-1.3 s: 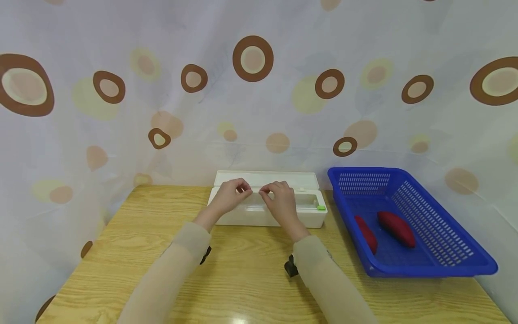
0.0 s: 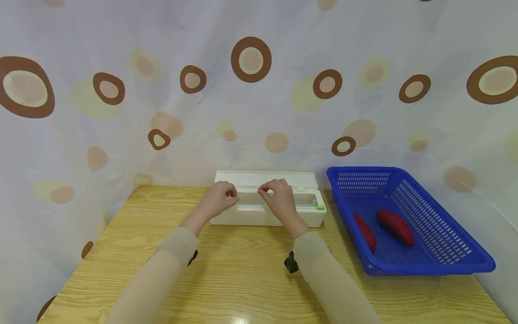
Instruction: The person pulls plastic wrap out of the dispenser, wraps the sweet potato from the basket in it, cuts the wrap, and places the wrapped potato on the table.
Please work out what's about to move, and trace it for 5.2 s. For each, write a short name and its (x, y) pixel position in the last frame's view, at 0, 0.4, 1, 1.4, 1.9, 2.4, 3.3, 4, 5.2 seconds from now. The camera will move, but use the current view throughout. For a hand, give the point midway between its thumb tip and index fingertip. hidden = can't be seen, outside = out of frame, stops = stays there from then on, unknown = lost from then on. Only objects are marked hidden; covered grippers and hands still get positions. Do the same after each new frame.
clear plastic wrap: (253, 197) (255, 197) (261, 197) (265, 197) (266, 197) (267, 198) (266, 199) (266, 196) (266, 185)
left hand: (247, 197) (243, 191) (244, 189) (244, 190) (242, 190) (238, 193) (231, 195) (229, 188) (227, 169)
right hand: (267, 190) (268, 190) (285, 195) (302, 193) (309, 195) (315, 198) (319, 200) (321, 189) (323, 167)

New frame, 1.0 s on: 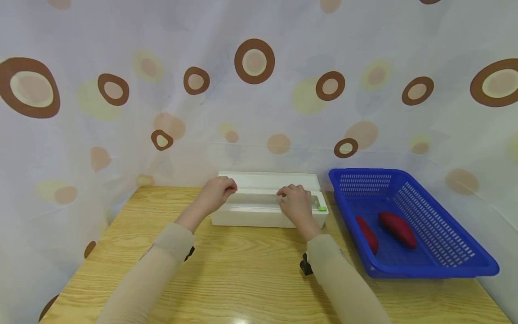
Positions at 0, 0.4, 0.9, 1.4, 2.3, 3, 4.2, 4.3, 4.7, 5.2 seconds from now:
clear plastic wrap: (263, 198) (267, 198) (268, 198) (269, 199) (268, 200) (268, 197) (268, 186) (269, 185) (270, 182) (270, 179)
left hand: (246, 190) (246, 190) (244, 191) (241, 193) (233, 196) (232, 188) (230, 170) (230, 169) (230, 164) (229, 158)
right hand: (287, 196) (304, 194) (311, 197) (317, 199) (321, 201) (323, 190) (326, 169) (326, 167) (328, 162) (329, 157)

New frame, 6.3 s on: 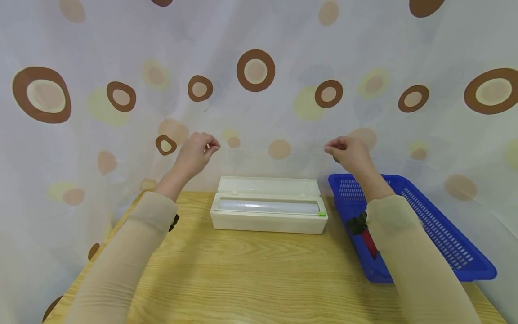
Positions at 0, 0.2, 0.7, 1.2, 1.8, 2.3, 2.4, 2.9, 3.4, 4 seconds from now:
clear plastic wrap: (271, 174) (272, 173) (271, 171) (271, 170) (271, 171) (271, 168) (270, 168) (271, 169) (270, 175) (270, 190)
right hand: (332, 150) (333, 147) (333, 142) (334, 141) (333, 144) (335, 137) (335, 135) (335, 137) (339, 149) (347, 178)

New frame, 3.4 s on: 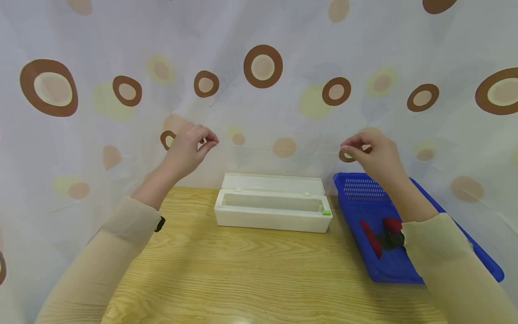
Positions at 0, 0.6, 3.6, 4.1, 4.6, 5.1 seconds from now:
clear plastic wrap: (277, 173) (277, 188) (271, 258) stops
left hand: (228, 145) (221, 167) (220, 289) stops
right hand: (347, 148) (355, 178) unknown

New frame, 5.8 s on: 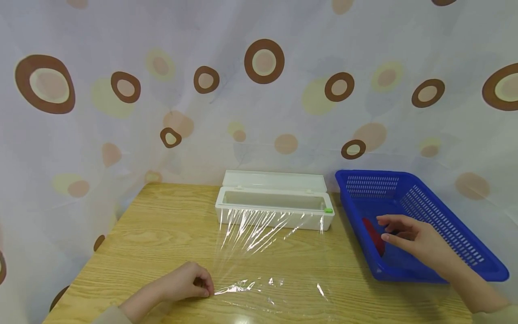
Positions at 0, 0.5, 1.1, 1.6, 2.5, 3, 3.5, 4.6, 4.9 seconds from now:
red sweet potato: (374, 236) (374, 236) (371, 233) (372, 232) (379, 223) (381, 211) (373, 196) (342, 177) (329, 177)
right hand: (384, 226) (383, 222) (377, 229) (376, 232) (386, 222) (384, 208) (379, 193) (349, 177) (337, 178)

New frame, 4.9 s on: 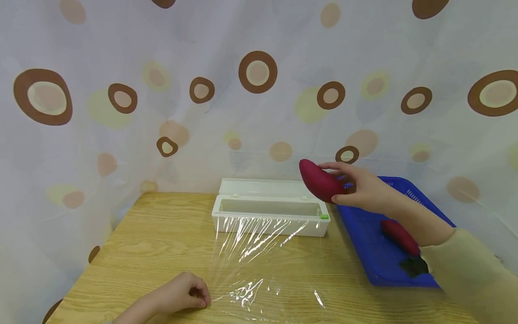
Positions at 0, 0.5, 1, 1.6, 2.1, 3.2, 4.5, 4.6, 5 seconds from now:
red sweet potato: (321, 182) (296, 199) (277, 222) (270, 257) (271, 274) stops
right hand: (331, 183) (307, 200) (289, 221) (282, 254) (285, 269) (285, 270) (329, 308) (330, 312) (334, 311)

